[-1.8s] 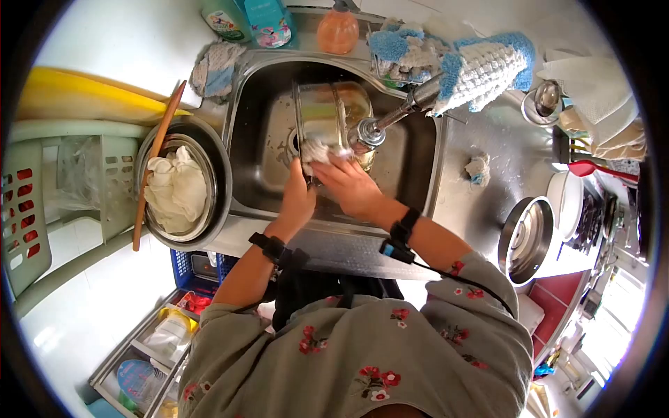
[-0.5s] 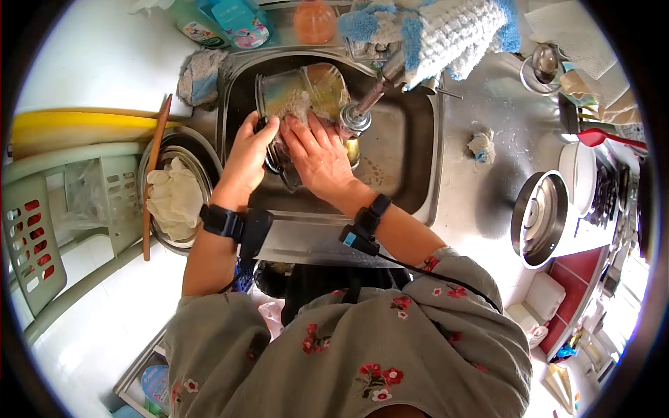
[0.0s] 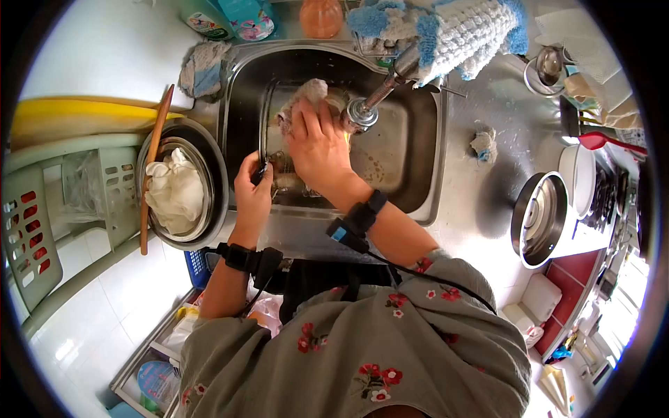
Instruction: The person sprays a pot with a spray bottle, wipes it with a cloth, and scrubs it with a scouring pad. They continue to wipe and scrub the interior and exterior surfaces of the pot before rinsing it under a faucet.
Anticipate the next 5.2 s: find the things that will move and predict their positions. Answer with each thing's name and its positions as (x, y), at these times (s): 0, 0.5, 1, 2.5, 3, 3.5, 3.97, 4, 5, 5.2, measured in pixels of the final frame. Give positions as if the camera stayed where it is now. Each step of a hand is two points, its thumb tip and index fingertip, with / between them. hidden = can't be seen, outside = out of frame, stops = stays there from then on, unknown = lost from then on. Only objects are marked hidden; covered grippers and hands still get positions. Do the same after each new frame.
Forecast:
stainless steel pot with black handles: (305, 138) (314, 117) (309, 115) (284, 131) (296, 132) (297, 119) (304, 125) (305, 125) (320, 129) (326, 134)
pinkish-white dishcloth: (305, 101) (337, 152) (326, 138) (337, 138) (368, 138) (364, 136) (374, 148) (374, 148) (370, 144) (305, 116)
left hand: (271, 165)/(265, 153) (291, 125)/(278, 106) (292, 113)/(282, 94) (274, 173)/(251, 152) (274, 156)/(258, 140) (238, 130)/(244, 133) (239, 147)/(247, 143) (240, 147)/(248, 143) (275, 144)/(291, 141) (284, 147)/(297, 143)
right hand: (295, 142)/(300, 110) (334, 187)/(332, 159) (325, 169)/(320, 142) (298, 185)/(318, 146) (349, 135)/(364, 124) (323, 156)/(342, 130) (362, 172)/(367, 155) (367, 171)/(371, 155) (340, 175)/(349, 151) (297, 156)/(295, 129)

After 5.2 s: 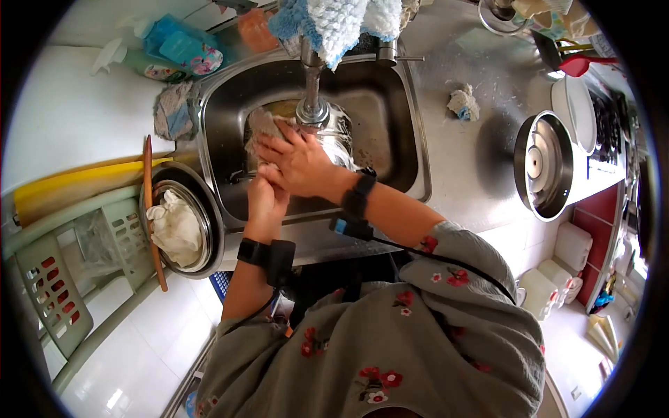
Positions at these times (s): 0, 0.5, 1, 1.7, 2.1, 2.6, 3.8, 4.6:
stainless steel pot with black handles: (296, 140) (288, 146) (289, 145) (274, 145) (268, 149) (271, 150) (287, 141) (278, 143)
pinkish-white dishcloth: (264, 130) (348, 138) (297, 147) (291, 157) (284, 156) (267, 138) (314, 166) (305, 158)
left hand: (259, 163)/(272, 155) (241, 162)/(253, 157) (245, 156)/(257, 148) (254, 159)/(269, 154) (254, 160)/(272, 157) (259, 159)/(273, 158) (253, 155)/(266, 151) (258, 148)/(278, 144)
right hand: (267, 169)/(259, 145) (318, 151)/(338, 127) (289, 188)/(282, 159) (293, 186)/(286, 158) (296, 186)/(284, 160) (278, 182)/(265, 154) (330, 182)/(319, 176) (321, 186)/(308, 179)

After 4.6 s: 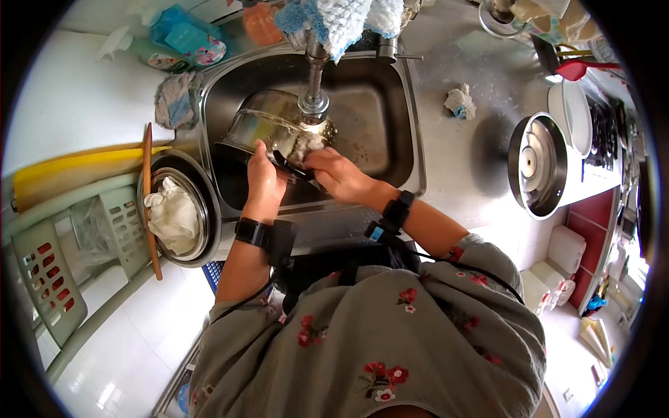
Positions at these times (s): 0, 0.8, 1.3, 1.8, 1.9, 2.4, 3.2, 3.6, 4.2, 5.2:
stainless steel pot with black handles: (278, 134) (281, 134) (280, 129) (286, 134) (287, 135) (283, 138) (294, 135) (295, 129) (292, 133) (285, 130)
pinkish-white dishcloth: (304, 148) (337, 120) (330, 110) (323, 167) (326, 165) (330, 173) (319, 155) (310, 138) (291, 138) (344, 111)
left hand: (258, 138)/(278, 135) (258, 138)/(265, 140) (259, 131)/(268, 132) (249, 134)/(262, 132) (251, 134)/(264, 132) (231, 143)/(245, 135) (277, 149)/(282, 147) (293, 150)/(293, 143) (290, 162)/(280, 149) (277, 145)/(285, 152)
right hand: (319, 176)/(306, 169) (325, 132)/(327, 114) (308, 127)/(303, 117) (322, 177)/(314, 175) (313, 186)/(306, 174) (333, 185)/(331, 179) (326, 164)/(316, 149) (313, 151)/(302, 137) (301, 148)/(284, 131) (326, 113)/(333, 102)

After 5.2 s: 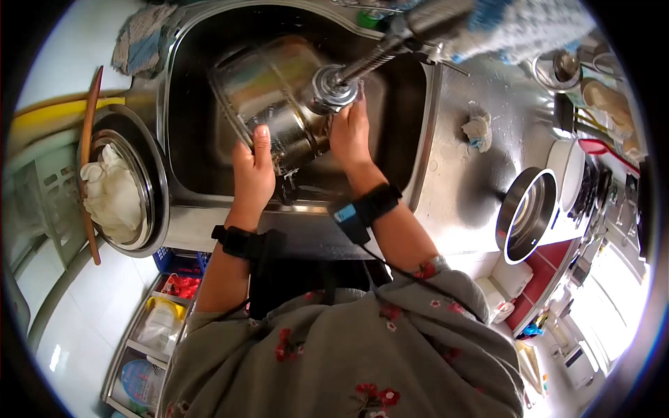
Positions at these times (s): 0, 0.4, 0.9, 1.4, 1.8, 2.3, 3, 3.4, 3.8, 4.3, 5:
stainless steel pot with black handles: (276, 108) (284, 111) (308, 114) (306, 115) (288, 105) (303, 108) (304, 111) (296, 117) (312, 114) (301, 115) (295, 111)
pinkish-white dishcloth: (354, 100) (349, 112) (366, 97) (350, 64) (344, 135) (329, 74) (312, 48) (337, 128) (373, 92) (352, 90) (336, 113)
left hand: (262, 127)/(267, 135) (270, 125)/(275, 135) (304, 133)/(298, 128) (289, 141)/(284, 124) (261, 135)/(255, 125) (282, 139)/(269, 119) (294, 155)/(285, 133) (257, 66)/(266, 72) (267, 100)/(264, 104) (290, 71)/(272, 83) (261, 77)/(249, 90)
right hand: (333, 96)/(342, 85) (340, 111)/(349, 108) (361, 95)/(362, 100) (338, 66)/(335, 57) (337, 146)/(328, 129) (328, 73)/(314, 65) (316, 72)/(300, 52) (328, 164)/(337, 115) (369, 109)/(392, 74) (317, 132)/(333, 98) (307, 138)/(311, 102)

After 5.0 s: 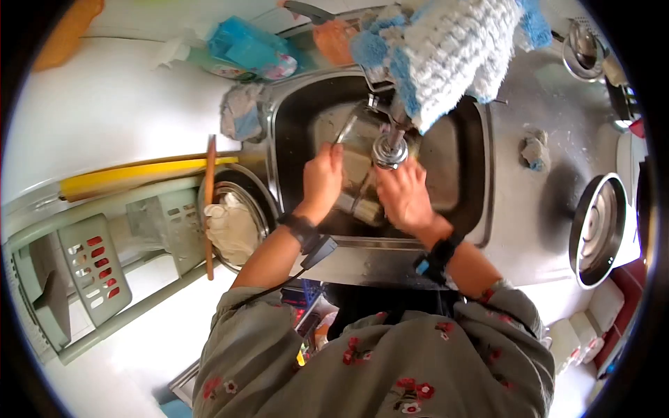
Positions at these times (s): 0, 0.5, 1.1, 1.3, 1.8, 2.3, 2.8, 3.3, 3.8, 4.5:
stainless steel pot with black handles: (371, 167) (389, 173) (389, 171) (389, 167) (387, 165) (385, 156) (380, 151) stops
pinkish-white dishcloth: (402, 165) (407, 179) (419, 162) (417, 147) (432, 148) (421, 118) (409, 151) (412, 167) (410, 166) (417, 151)
left hand: (341, 145)/(335, 154) (350, 173)/(348, 183) (354, 166)/(353, 179) (353, 167)/(352, 175) (355, 160)/(352, 176) (352, 154)/(353, 170) (351, 153)/(353, 170) (348, 151)/(353, 168) (350, 157)/(354, 174) (348, 156)/(355, 172)
right hand: (384, 187)/(381, 159) (390, 213)/(379, 190) (395, 204)/(393, 173) (401, 192)/(402, 160) (409, 173)/(434, 143) (423, 109)/(434, 102) (398, 154)/(430, 127) (407, 162)/(427, 148) (403, 160)/(431, 147) (412, 148)/(424, 136)

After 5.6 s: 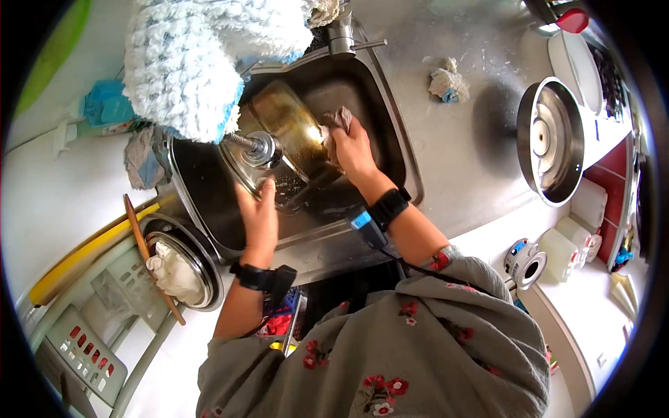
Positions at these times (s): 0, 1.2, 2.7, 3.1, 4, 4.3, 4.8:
stainless steel pot with black handles: (280, 146) (265, 183) (284, 166) (284, 165) (281, 161) (277, 157) (287, 157)
pinkish-white dishcloth: (338, 131) (301, 144) (294, 108) (288, 110) (293, 101) (290, 144) (311, 114)
left hand: (260, 177)/(256, 167) (243, 157)/(238, 158) (256, 182)/(255, 189) (255, 190)/(255, 192) (247, 172)/(249, 182) (247, 162)/(248, 174) (261, 172)/(262, 175)
right hand: (333, 128)/(331, 119) (295, 161)/(304, 139) (289, 126)/(289, 109) (286, 120)/(285, 107) (288, 123)/(289, 102) (295, 174)/(284, 154) (305, 130)/(305, 117)

